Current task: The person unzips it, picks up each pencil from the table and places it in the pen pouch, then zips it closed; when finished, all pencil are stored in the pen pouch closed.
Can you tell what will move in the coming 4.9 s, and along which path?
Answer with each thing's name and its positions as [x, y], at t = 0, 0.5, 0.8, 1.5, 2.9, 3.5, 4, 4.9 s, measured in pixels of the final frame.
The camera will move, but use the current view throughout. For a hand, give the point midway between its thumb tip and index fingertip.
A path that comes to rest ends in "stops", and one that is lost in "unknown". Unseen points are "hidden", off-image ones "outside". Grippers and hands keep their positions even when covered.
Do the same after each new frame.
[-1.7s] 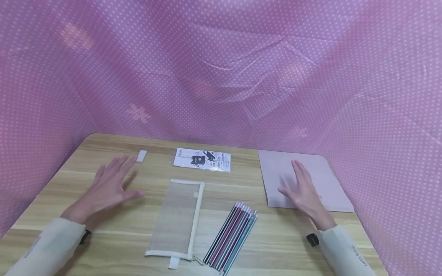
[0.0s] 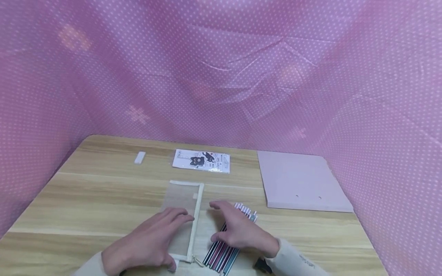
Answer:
translucent mesh zipper pouch: [180, 215] [180, 215] [180, 214] [179, 202] [201, 196] [202, 195] [205, 197] [210, 195]
left hand: [183, 242] [181, 249] [179, 254] [186, 231] [203, 222] [201, 223] [199, 223] [192, 217]
right hand: [208, 219] [200, 239] [198, 244] [198, 232] [207, 215] [210, 211] [216, 201] [230, 185]

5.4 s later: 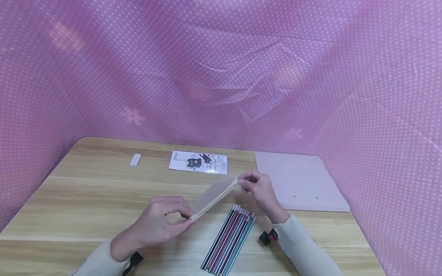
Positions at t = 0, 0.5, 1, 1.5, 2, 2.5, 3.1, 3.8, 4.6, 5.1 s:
translucent mesh zipper pouch: [211, 198] [213, 198] [215, 198] [215, 198] [212, 201] [208, 203] [204, 206] [200, 196] [184, 211] [183, 212]
left hand: [193, 220] [190, 223] [190, 223] [190, 220] [196, 225] [207, 225] [201, 215] [173, 190] [178, 192] [178, 191]
right hand: [236, 180] [241, 176] [245, 173] [240, 178] [217, 197] [210, 206] [203, 214] [222, 190] [210, 206] [217, 212]

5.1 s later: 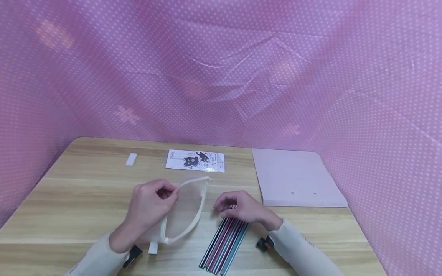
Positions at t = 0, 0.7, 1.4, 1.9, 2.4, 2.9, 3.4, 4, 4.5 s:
black striped pencil: [215, 235] [215, 235] [215, 235] [215, 235] [216, 234] [217, 234] [218, 233] [219, 218] [218, 209]
right hand: [215, 211] [212, 220] [215, 226] [216, 226] [217, 226] [217, 227] [216, 228] [215, 219] [215, 210]

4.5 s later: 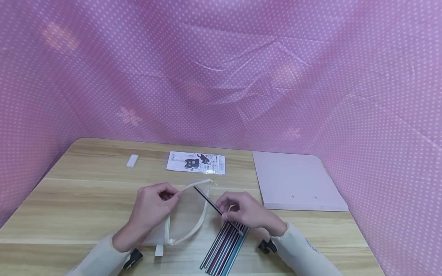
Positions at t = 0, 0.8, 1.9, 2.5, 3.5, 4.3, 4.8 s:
black striped pencil: [219, 211] [216, 215] [198, 218] [198, 215] hidden hidden hidden
left hand: [178, 195] [180, 195] [187, 203] [190, 206] [181, 197] stops
right hand: [216, 212] [209, 213] [196, 208] [196, 210] [201, 204] [215, 209] [214, 233]

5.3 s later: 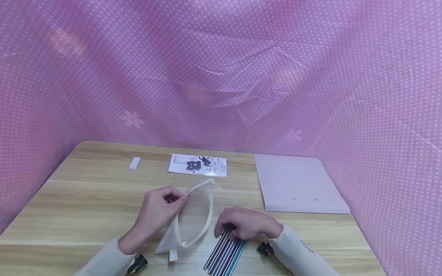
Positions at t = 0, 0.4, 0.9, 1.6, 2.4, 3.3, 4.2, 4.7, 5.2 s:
translucent mesh zipper pouch: [189, 217] [189, 217] [189, 217] [188, 217] [188, 216] [189, 218] [191, 222] [193, 223] [194, 225]
dark striped pencil: [222, 238] [224, 237] [225, 237] [225, 234] [224, 218] [214, 220] [202, 217] [201, 218] [198, 221]
left hand: [184, 198] [184, 199] [184, 199] [183, 198] [183, 198] [185, 200] [191, 208] stops
right hand: [221, 235] [221, 234] [222, 234] [221, 232] [218, 215] [206, 210] [198, 207] [196, 211] [199, 208]

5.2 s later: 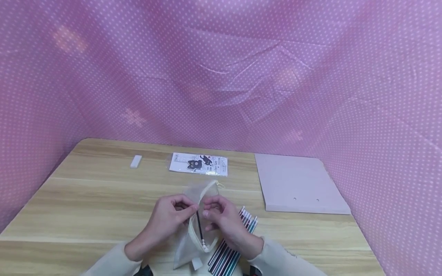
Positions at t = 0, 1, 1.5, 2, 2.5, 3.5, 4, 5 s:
translucent mesh zipper pouch: [195, 224] [191, 217] stops
pink striped pencil: [224, 241] [224, 241] [224, 241] [224, 241] [224, 241] [230, 236] [230, 230] [223, 224]
left hand: [195, 207] [186, 199] [185, 198] [185, 198] [186, 200] stops
right hand: [200, 208] [207, 200] [222, 193] [219, 213] [220, 233] [224, 237] [220, 232] [209, 210]

